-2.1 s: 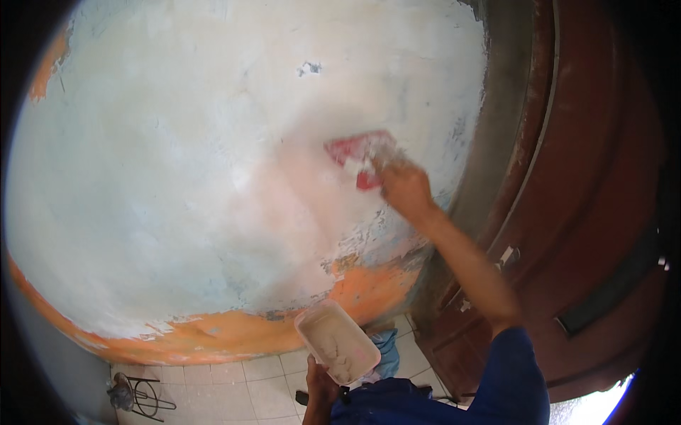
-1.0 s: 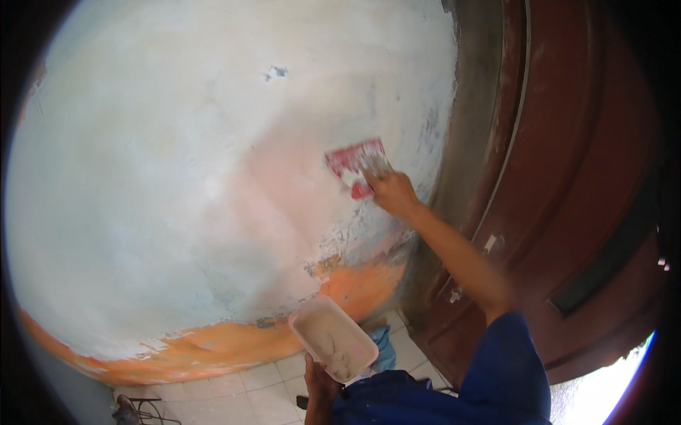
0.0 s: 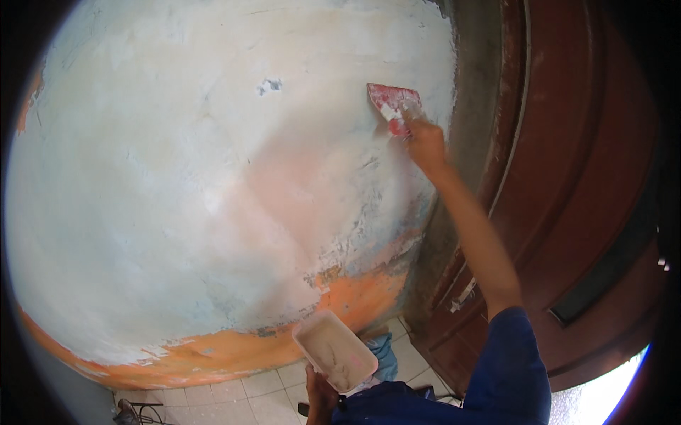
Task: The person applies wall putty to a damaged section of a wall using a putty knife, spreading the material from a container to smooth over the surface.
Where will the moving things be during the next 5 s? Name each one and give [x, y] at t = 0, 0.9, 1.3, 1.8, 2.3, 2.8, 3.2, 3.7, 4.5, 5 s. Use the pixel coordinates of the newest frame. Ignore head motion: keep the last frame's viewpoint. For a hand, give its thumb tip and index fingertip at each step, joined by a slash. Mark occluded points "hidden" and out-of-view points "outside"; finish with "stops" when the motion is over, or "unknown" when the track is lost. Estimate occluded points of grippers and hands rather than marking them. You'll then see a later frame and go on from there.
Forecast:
red putty knife: [395, 106] [367, 166] [378, 124] [411, 107] [389, 150] [402, 153] [384, 173] [403, 134] [379, 207] [380, 153]
pink plastic putty tub: [335, 351] [336, 350] [333, 354] [326, 355] [313, 353] [310, 360] [303, 362] [303, 348] [329, 337] [336, 341]
left hand: [316, 367]/[320, 353] [316, 366]/[321, 353] [311, 370]/[318, 357] [302, 369]/[313, 356] [295, 369]/[302, 357] [296, 380]/[303, 368] [299, 381]/[296, 371] [283, 364]/[293, 356] [318, 353]/[319, 343] [324, 364]/[330, 349]
right hand: [408, 139]/[404, 110] [387, 189]/[377, 163] [380, 159]/[380, 131] [408, 140]/[412, 116] [400, 173]/[398, 144] [410, 181]/[411, 155] [396, 200]/[390, 176] [401, 165]/[403, 144] [399, 221]/[387, 206] [392, 182]/[384, 162]

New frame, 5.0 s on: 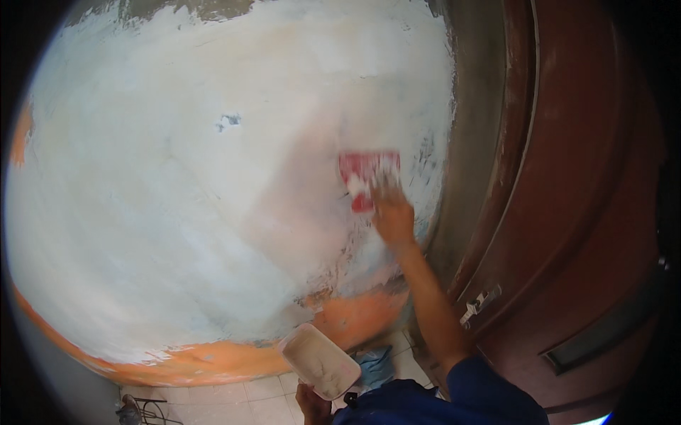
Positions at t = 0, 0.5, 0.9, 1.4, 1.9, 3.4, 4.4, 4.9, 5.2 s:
red putty knife: [368, 176] [343, 107] [354, 228] [333, 251] [297, 152] [322, 246] [389, 281] [401, 261] [379, 267]
pink plastic putty tub: [319, 362] [310, 363] [296, 364] [297, 365] [297, 361] [294, 363] [295, 359] [308, 350] [306, 354]
left hand: [305, 383]/[313, 369] [296, 382]/[300, 369] [280, 381]/[286, 369] [288, 382]/[290, 370] [280, 378]/[287, 364] [284, 380]/[287, 370] [283, 376]/[289, 372] [293, 362]/[300, 363] [297, 372]/[303, 371]
right hand: [381, 208]/[371, 187] [361, 144]/[349, 116] [376, 257]/[366, 244] [351, 274]/[334, 260] [319, 187]/[303, 172] [333, 268]/[324, 262] [386, 279]/[386, 279] [405, 262]/[403, 257] [375, 265]/[376, 262]

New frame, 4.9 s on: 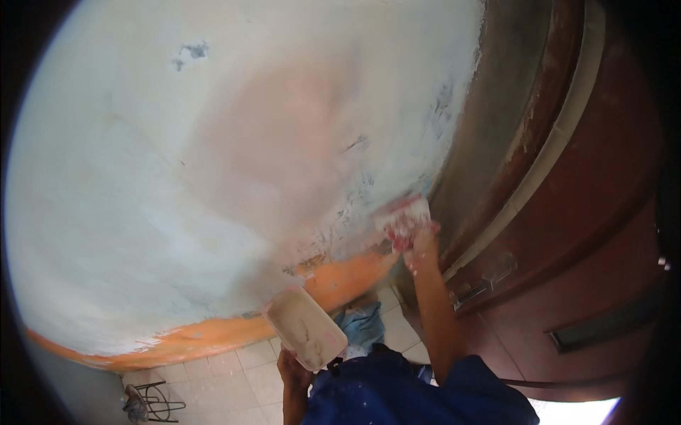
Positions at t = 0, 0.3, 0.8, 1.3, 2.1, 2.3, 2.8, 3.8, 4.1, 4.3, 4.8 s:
red putty knife: [405, 223] [379, 228] [364, 252] [365, 253] [366, 253] [366, 277] [361, 230] [355, 229] [360, 257] [361, 256] [366, 282]
left hand: [290, 346]/[298, 344] [296, 356]/[301, 353] [282, 355]/[289, 344] [280, 353]/[288, 353] [286, 350]/[288, 336] [300, 348]/[300, 328] [293, 350]/[296, 335] [291, 352]/[298, 348] [285, 345]/[293, 347] [286, 350]/[294, 354] [290, 356]/[289, 342]
right hand: [410, 225]/[407, 219] [375, 226]/[376, 223] [373, 248]/[372, 251] [373, 266]/[371, 246] [376, 269]/[370, 248] [374, 282]/[371, 265] [362, 234]/[362, 227] [361, 232]/[361, 229] [364, 262]/[364, 259] [374, 260]/[373, 249] [364, 279]/[371, 281]

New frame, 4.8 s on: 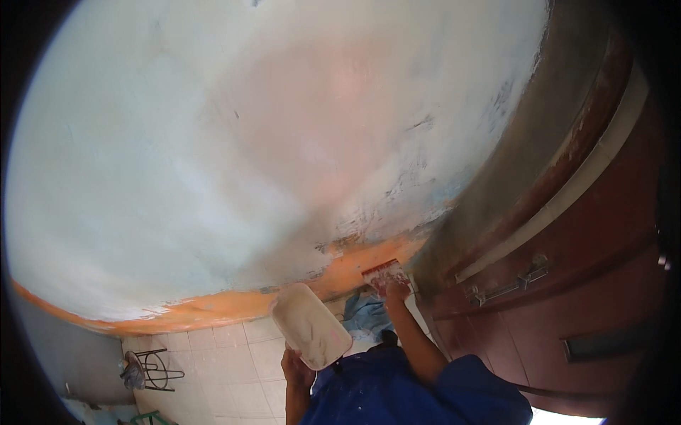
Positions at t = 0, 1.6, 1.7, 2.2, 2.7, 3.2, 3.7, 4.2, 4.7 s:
red putty knife: [385, 277] [366, 316] [366, 313] [359, 317] [353, 319] [376, 306] [371, 316] [370, 312] [370, 321]
pink plastic putty tub: [311, 326] [335, 318] [334, 318] [336, 322] [335, 323] [336, 321] [334, 324] [343, 326] [332, 334]
left hand: [300, 349]/[300, 334] [339, 350]/[308, 319] [339, 350]/[309, 320] [344, 354]/[311, 322] [340, 357]/[310, 321] [345, 353]/[310, 319] [345, 354]/[310, 324] [349, 358]/[316, 321] [317, 363]/[334, 329]
right hand: [383, 275]/[390, 277] [373, 323]/[373, 306] [375, 323]/[374, 306] [360, 329]/[365, 309] [355, 330]/[356, 310] [388, 317]/[389, 307] [377, 323]/[376, 313] [377, 318]/[384, 314] [378, 331]/[386, 322]

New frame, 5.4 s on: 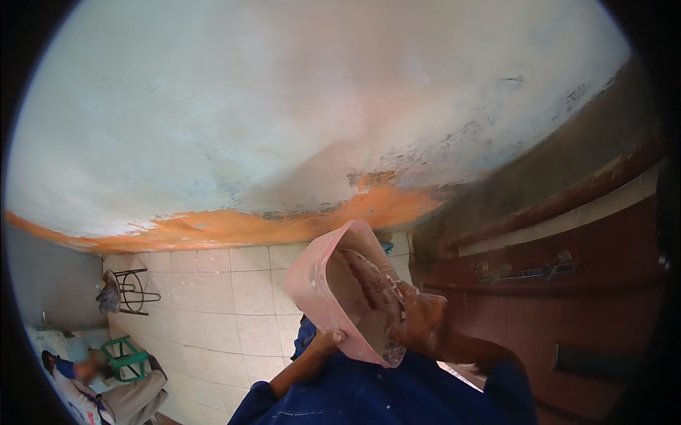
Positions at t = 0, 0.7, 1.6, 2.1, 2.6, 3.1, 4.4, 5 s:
red putty knife: [378, 289] [416, 286] [396, 298] [391, 299] [390, 298] [375, 295] [399, 283] [372, 289]
pink plastic putty tub: [346, 292] [344, 291] [330, 291] [331, 293] [337, 297] [340, 301] [328, 286] [343, 292]
left hand: [339, 332]/[346, 297] [338, 332]/[346, 308] [335, 329]/[344, 319] [337, 329]/[346, 326] [343, 332]/[352, 333] [342, 333]/[352, 329] [305, 287]/[329, 268] [306, 317]/[331, 289]
right hand: [392, 309]/[394, 290] [416, 300]/[429, 281] [408, 310]/[414, 306] [404, 317]/[411, 306] [402, 323]/[409, 308] [391, 316]/[393, 305] [401, 304]/[416, 282] [378, 310]/[387, 282]

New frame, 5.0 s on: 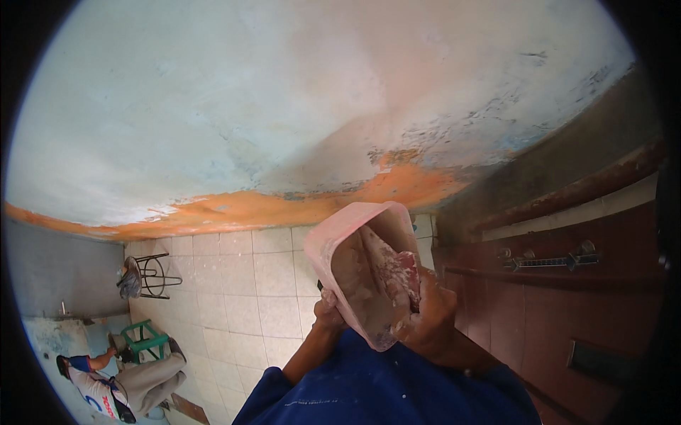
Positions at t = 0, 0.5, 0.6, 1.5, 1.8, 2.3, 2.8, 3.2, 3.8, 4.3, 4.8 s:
red putty knife: [392, 271] [382, 273] [393, 270] [440, 253] [482, 220] [545, 110] [483, 134] [508, 98] [535, 94] [492, 148] [466, 155]
pink plastic putty tub: [362, 273] [366, 274] [369, 276] [380, 253] [406, 233] [414, 239] [403, 239] [400, 244] [388, 253] [382, 250] [377, 256]
left hand: [323, 298]/[350, 270] [326, 287]/[355, 263] [324, 285]/[353, 263] [338, 249]/[365, 233] [368, 231]/[395, 215] [429, 275]/[400, 226] [412, 266]/[394, 231] [403, 270]/[384, 232] [399, 275]/[376, 241] [394, 277]/[371, 239] [387, 279]/[367, 246]
right hand: [397, 293]/[407, 264] [392, 287]/[397, 265] [400, 282]/[407, 265] [456, 264]/[448, 232] [488, 249]/[487, 218] [537, 139]/[556, 118] [480, 163]/[487, 136] [502, 128]/[510, 103] [528, 123]/[537, 102] [494, 174]/[498, 157] [471, 177]/[469, 158]

